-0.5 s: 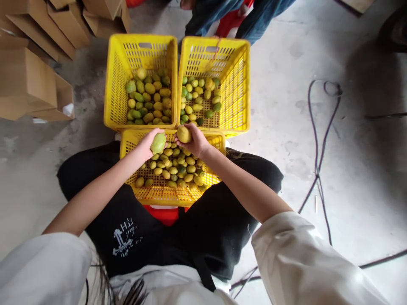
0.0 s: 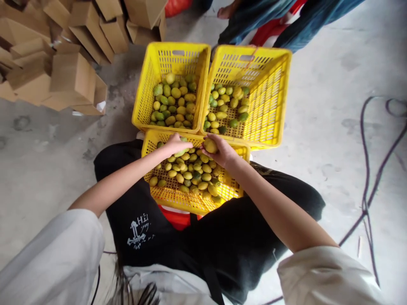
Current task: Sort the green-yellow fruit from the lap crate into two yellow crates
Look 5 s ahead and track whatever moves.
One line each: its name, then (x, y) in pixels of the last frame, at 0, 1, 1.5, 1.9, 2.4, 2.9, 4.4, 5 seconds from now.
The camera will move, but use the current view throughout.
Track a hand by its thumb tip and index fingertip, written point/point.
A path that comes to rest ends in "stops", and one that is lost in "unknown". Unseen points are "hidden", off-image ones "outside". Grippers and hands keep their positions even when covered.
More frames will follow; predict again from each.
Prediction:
light green oval fruit: (179, 142) (176, 137) (178, 134) (183, 145) (181, 143) (180, 140) stops
left hand: (193, 144)/(183, 135) (180, 123)/(178, 128) (180, 120)/(181, 122) (193, 133)/(189, 135) (178, 132)/(186, 133) (184, 128)/(184, 131) (180, 129)/(183, 130) (184, 128)/(183, 132)
right hand: (206, 135)/(206, 136) (207, 137)/(207, 141) (213, 131)/(217, 136) (205, 139)/(211, 137) (208, 134)/(206, 136) (211, 132)/(208, 133) stops

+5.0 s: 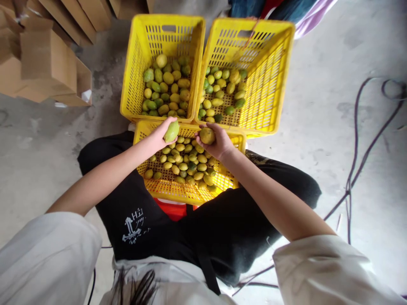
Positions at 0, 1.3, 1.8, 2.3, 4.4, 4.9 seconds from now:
dark yellow oval fruit: (207, 136) (204, 137) (205, 136) (202, 139) (230, 65) (230, 65)
left hand: (176, 118)/(175, 122) (180, 123)/(175, 123) (181, 123)/(176, 126) (184, 127)/(181, 131) unknown
right hand: (203, 121)/(204, 124) (201, 127)/(203, 127) (204, 126)/(204, 128) (199, 127)/(198, 129) (211, 118)/(213, 119) (205, 121)/(205, 120)

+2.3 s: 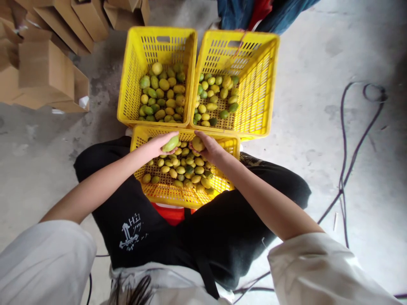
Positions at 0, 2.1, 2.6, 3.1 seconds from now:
dark yellow oval fruit: (198, 143) (219, 73) stops
right hand: (194, 132)/(193, 134) (205, 123)/(207, 124) (199, 126)/(200, 125) (192, 136)/(191, 131)

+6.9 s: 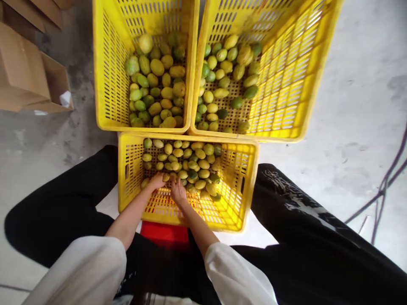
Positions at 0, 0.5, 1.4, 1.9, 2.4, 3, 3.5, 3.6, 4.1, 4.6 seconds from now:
pale yellow-green oval fruit: hidden hidden hidden hidden (155, 169) (156, 167) (164, 163) (163, 162) (165, 169) (163, 163)
yellow oval fruit: hidden hidden hidden hidden hidden (198, 183) (190, 155) (189, 151) (199, 163) (198, 164)
left hand: (164, 182)/(166, 177) (155, 190)/(159, 183) (163, 185)/(161, 180) (163, 167)/(161, 163) (165, 172)/(162, 167) (159, 147)/(165, 161) (164, 149)/(170, 155) (166, 149)/(170, 155) (182, 155)/(174, 161) (165, 146)/(168, 154)
right hand: (175, 188)/(172, 177) (170, 181)/(167, 179) (173, 184)/(177, 183) (185, 187)/(185, 184) unknown

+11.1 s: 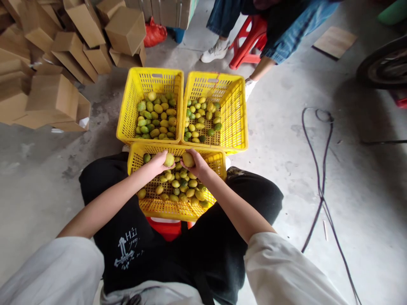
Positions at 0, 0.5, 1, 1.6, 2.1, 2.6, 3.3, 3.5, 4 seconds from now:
left hand: (168, 150)/(170, 152) (176, 149)/(174, 153) (172, 150)/(173, 152) (176, 149)/(175, 151) (170, 147)/(171, 149) (174, 150)/(170, 151) (169, 148)/(168, 150) (165, 151)/(166, 150) (176, 152)/(172, 151)

